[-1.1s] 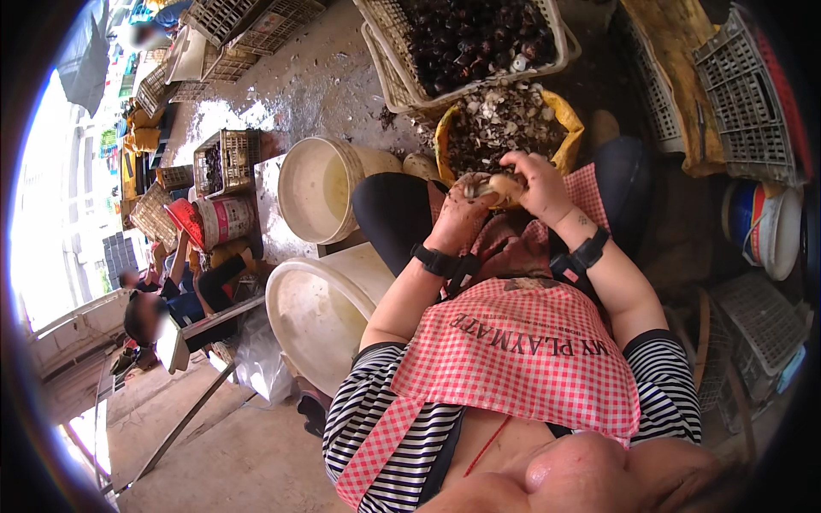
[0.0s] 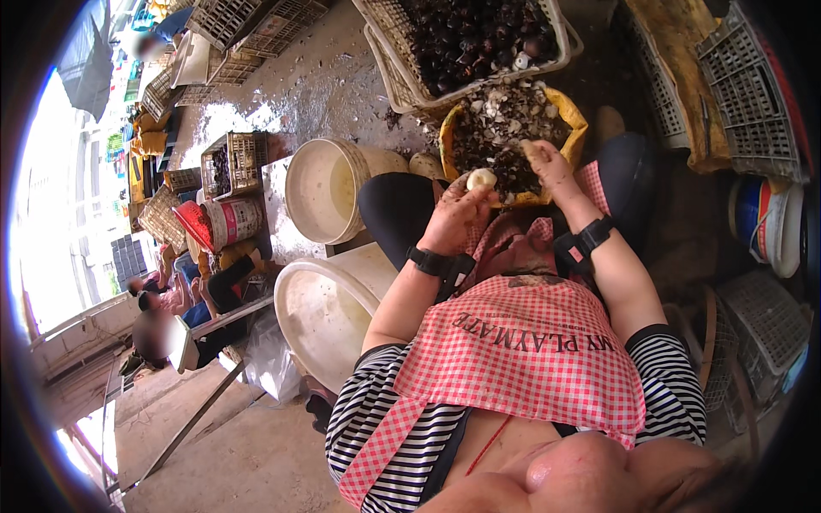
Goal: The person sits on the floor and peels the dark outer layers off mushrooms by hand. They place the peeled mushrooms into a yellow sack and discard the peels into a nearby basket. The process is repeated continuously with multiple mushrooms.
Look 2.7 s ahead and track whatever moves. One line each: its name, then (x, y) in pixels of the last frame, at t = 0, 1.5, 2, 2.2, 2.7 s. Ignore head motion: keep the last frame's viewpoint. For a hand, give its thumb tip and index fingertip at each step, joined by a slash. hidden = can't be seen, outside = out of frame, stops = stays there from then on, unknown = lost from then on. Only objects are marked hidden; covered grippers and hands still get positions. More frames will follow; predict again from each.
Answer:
pale partly peeled water chestnut (mushroom-like bulb): (481, 181) (483, 191) stops
small wooden-handled peeling knife: (534, 154) (510, 188) (529, 164) (509, 191) (512, 178)
right hand: (522, 145)/(526, 159) (501, 178)/(509, 164) (514, 163)/(524, 153) (501, 184)/(509, 163) (500, 173)/(501, 166)

